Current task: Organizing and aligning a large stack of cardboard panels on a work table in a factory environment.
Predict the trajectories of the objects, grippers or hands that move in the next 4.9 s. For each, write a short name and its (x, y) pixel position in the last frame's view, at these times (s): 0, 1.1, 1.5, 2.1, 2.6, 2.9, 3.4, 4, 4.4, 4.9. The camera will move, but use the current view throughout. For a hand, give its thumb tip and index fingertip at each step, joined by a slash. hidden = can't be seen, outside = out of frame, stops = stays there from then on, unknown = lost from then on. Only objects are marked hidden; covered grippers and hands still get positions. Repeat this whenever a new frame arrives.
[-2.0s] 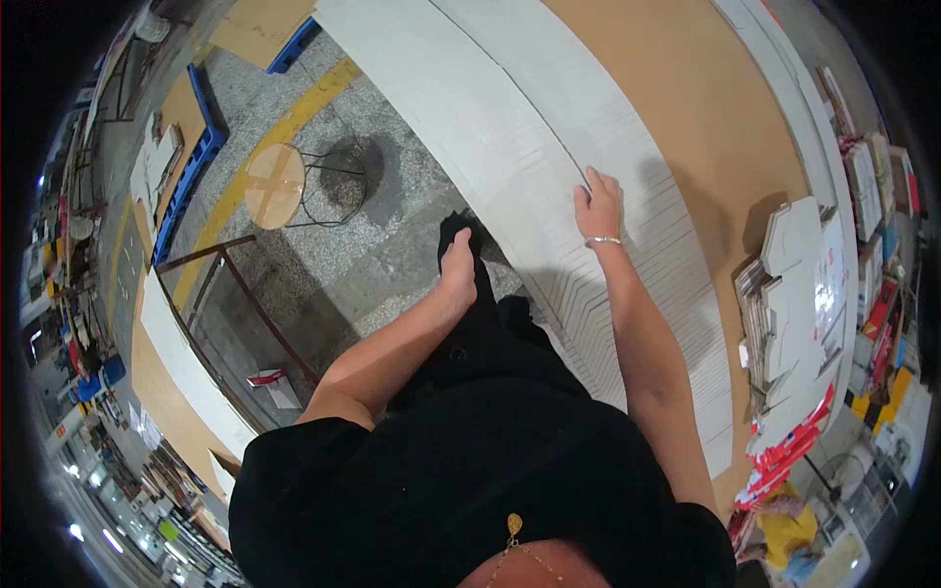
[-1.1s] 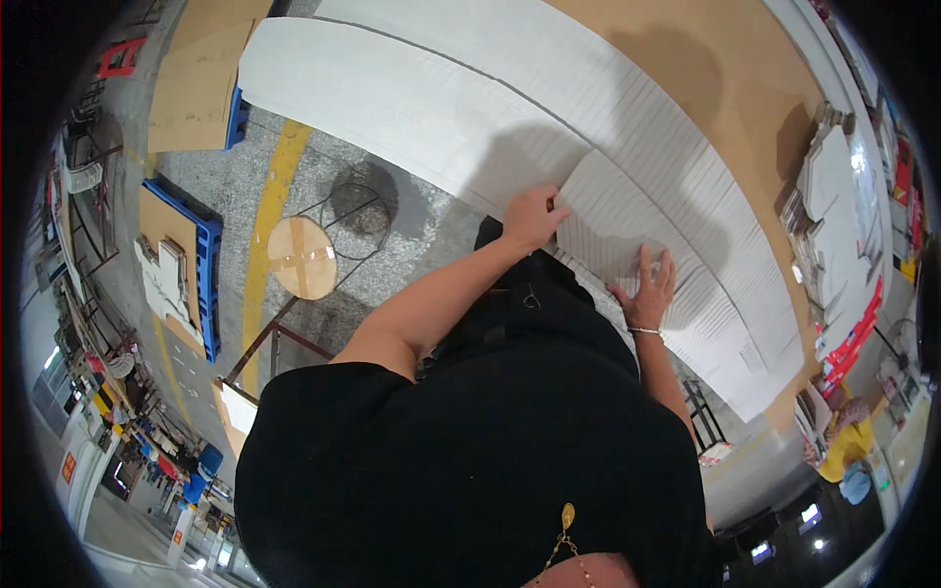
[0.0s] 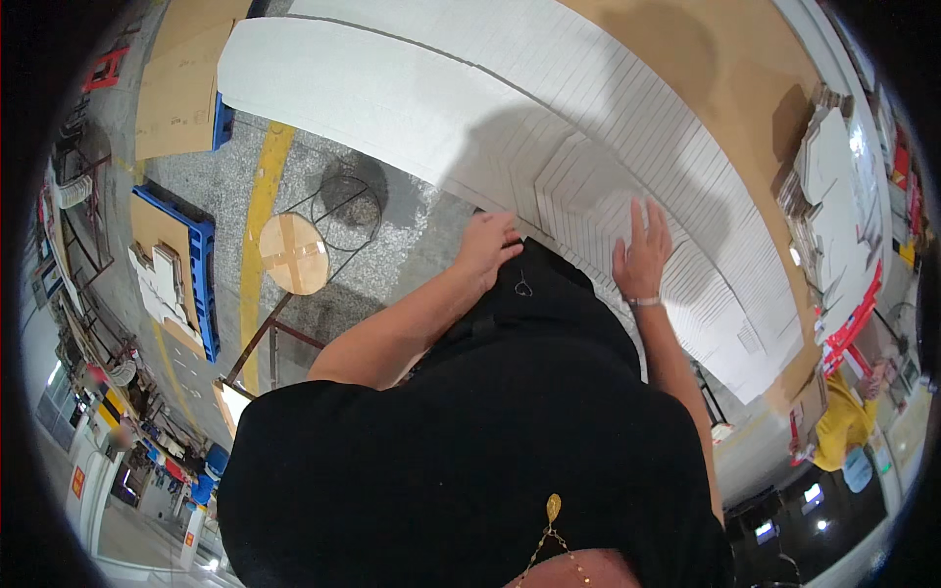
long fanned row of white cardboard panels: (507, 156) (475, 135) (478, 135) (519, 167) (516, 158) (525, 161) (544, 180) (607, 250) stops
stack of die-cut cardboard box blanks: (829, 203) (829, 203) (829, 203) (829, 203) (829, 203) (829, 203) (829, 203) (829, 203) (829, 203) (827, 226)
left hand: (516, 212)/(505, 206) (479, 172)/(495, 173) (459, 168)/(485, 162) (468, 167)/(492, 176) (500, 175)/(521, 177) (509, 183)/(529, 183) (531, 210)/(550, 209) (620, 288)/(608, 272) (796, 142)/(771, 92) (791, 110)/(769, 80)
right hand: (623, 243)/(637, 202) (536, 109)/(520, 76) (538, 117)/(532, 79) (615, 163)/(616, 132) (666, 224)/(658, 201) (662, 216)/(656, 192) (638, 197)/(632, 172) (769, 276)/(787, 263) (833, 327)/(832, 340) (819, 309)/(826, 318)

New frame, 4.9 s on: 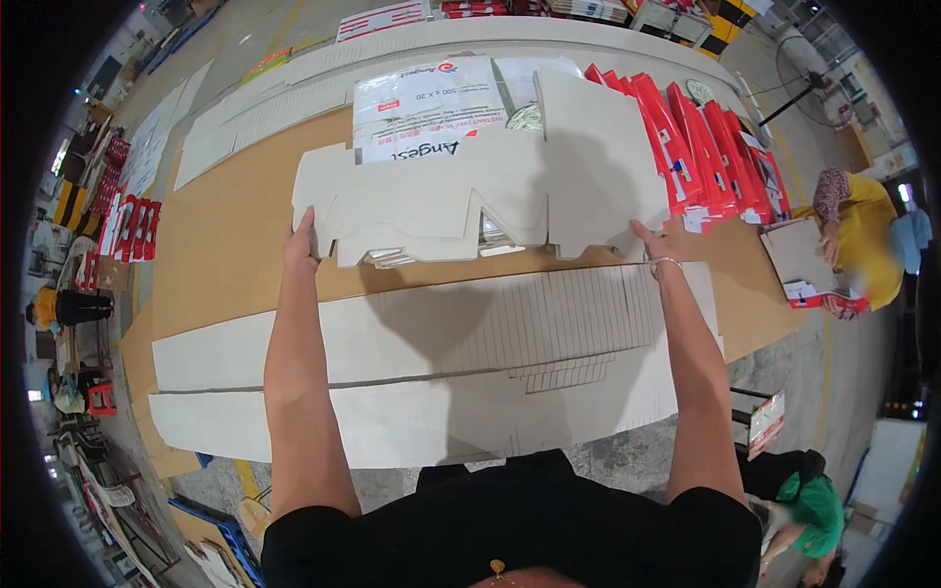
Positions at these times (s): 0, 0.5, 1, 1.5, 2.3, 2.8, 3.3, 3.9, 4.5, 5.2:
stack of die-cut cardboard box blanks: (497, 179) (501, 188) (497, 193) (491, 192) (481, 203) (492, 197) (493, 193) (545, 247) (552, 443) (562, 404)
left hand: (315, 208)/(307, 207) (308, 214)/(307, 211) (313, 213)/(304, 206) (302, 222)/(289, 218) (316, 200)/(320, 199) (320, 193)/(327, 195) (329, 182)/(339, 185) (181, 299)/(181, 272) (299, 448)/(298, 425) (356, 396)/(340, 394)
right hand: (635, 227)/(672, 214) (654, 206)/(677, 200) (644, 153)/(657, 172) (640, 154)/(656, 153) (654, 148)/(664, 164) (653, 158)/(657, 173) (684, 154)/(673, 169) (783, 210)/(779, 202) (757, 399)/(765, 378) (711, 378)/(721, 355)

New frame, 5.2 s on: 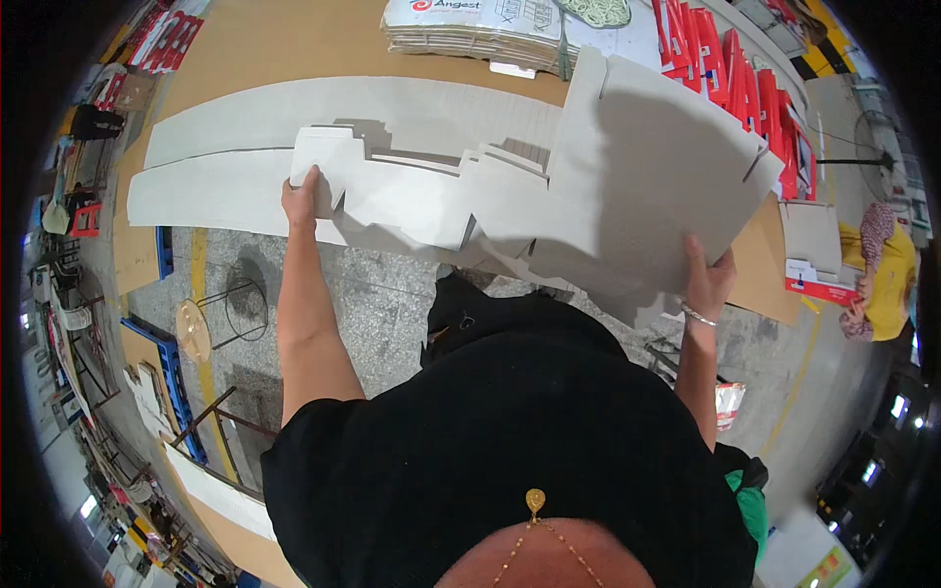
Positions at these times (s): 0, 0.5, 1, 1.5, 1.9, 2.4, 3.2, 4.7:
stack of die-cut cardboard box blanks: (515, 206) (523, 217) (605, 264) (595, 230) (578, 227) (555, 220) (550, 227) (627, 231)
left hand: (314, 169)/(301, 172) (512, 108)/(484, 75) (662, 209)/(630, 167) (636, 243)/(634, 188) (643, 254)/(648, 171) (480, 232)/(461, 175) (450, 215)/(441, 197) (592, 254)/(593, 240)
right hand: (689, 236)/(704, 223) (675, 238)/(690, 238) (732, 302)/(743, 285) (669, 275)/(684, 257) (685, 260)/(701, 240) (680, 260)/(693, 241) (660, 270)/(676, 252) (747, 268)/(752, 259)

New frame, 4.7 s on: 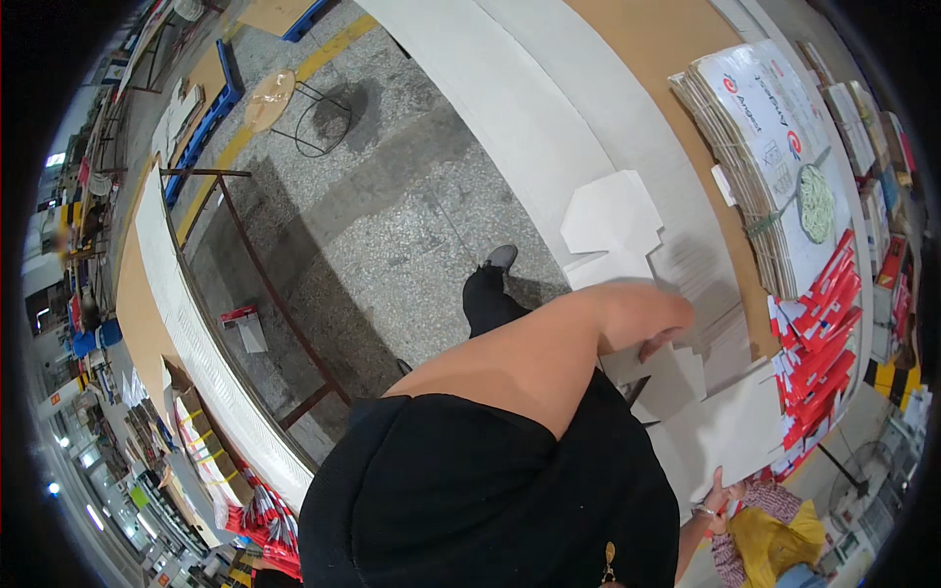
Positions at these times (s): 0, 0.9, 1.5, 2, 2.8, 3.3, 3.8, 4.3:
stack of die-cut cardboard box blanks: (679, 367) (657, 352) (655, 352) (650, 355) (646, 349) (650, 349) (644, 353) (651, 357)
left hand: (655, 363)/(660, 352) (617, 189)/(604, 175) (608, 195)/(589, 187) (593, 190)/(589, 180) (581, 199)/(573, 189) (601, 234)/(599, 227) (571, 207)/(567, 205) (574, 207)/(570, 209)
right hand: (723, 469)/(729, 465) (720, 441)/(730, 447) (708, 429)/(715, 435) (720, 422)/(702, 432) (721, 417)/(704, 425) (727, 418)/(716, 416) (724, 421)/(715, 422) (729, 415)/(719, 411)

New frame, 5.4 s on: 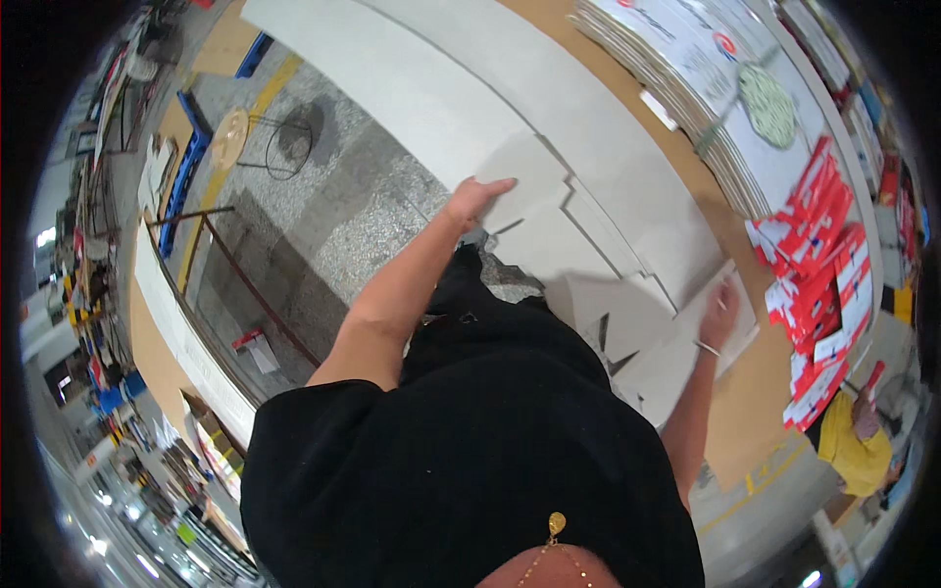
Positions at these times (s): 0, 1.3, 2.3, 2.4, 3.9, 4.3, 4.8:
stack of die-cut cardboard box blanks: (615, 294) (589, 278) (583, 275) (584, 276) (585, 281) (581, 276) (576, 263)
left hand: (513, 183)/(512, 181) (542, 193)/(534, 188) (517, 203)/(503, 170) (514, 194)/(508, 169) (524, 188)/(520, 182) (518, 170)/(520, 163) (517, 174)/(517, 169)
right hand: (715, 290)/(727, 277) (569, 175)/(590, 178) (567, 179)/(594, 177) (564, 180)/(592, 175) (567, 167)/(577, 175) (564, 150)/(572, 160) (557, 153)/(573, 152)

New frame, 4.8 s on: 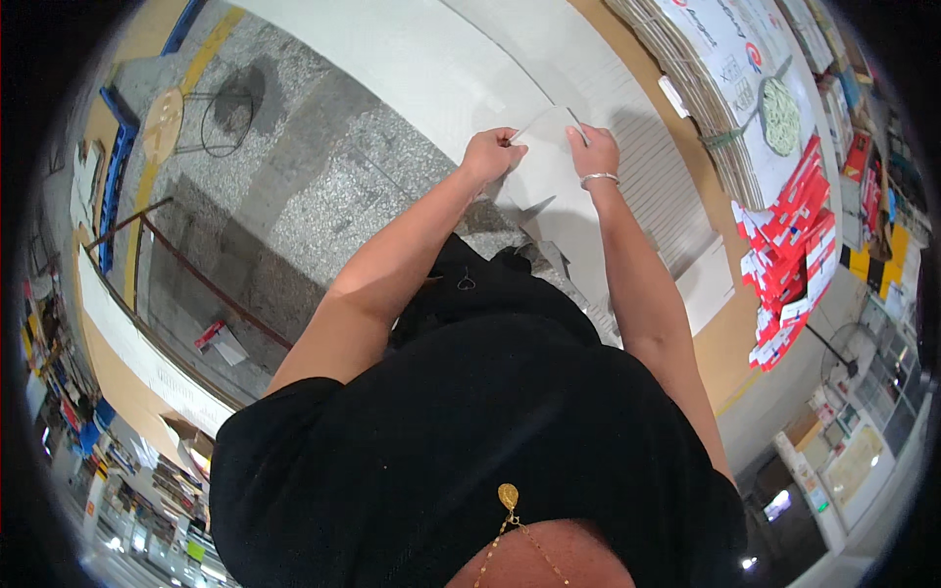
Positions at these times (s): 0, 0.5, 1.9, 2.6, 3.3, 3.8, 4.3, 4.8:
stack of die-cut cardboard box blanks: (588, 243) (616, 256) (653, 300) (638, 280) (642, 290) (633, 278) stops
left hand: (526, 151)/(524, 144) (520, 152)/(517, 144) (644, 283)/(687, 277) (566, 194)/(571, 163) (586, 201)/(593, 173) (543, 171)/(561, 164) (579, 211)/(567, 187) (554, 213)/(559, 198)
right hand: (568, 129)/(580, 126) (658, 253)/(686, 244) (638, 317)/(668, 304) (640, 320)/(670, 306) (641, 325)/(671, 311) (646, 328)/(676, 316) stops

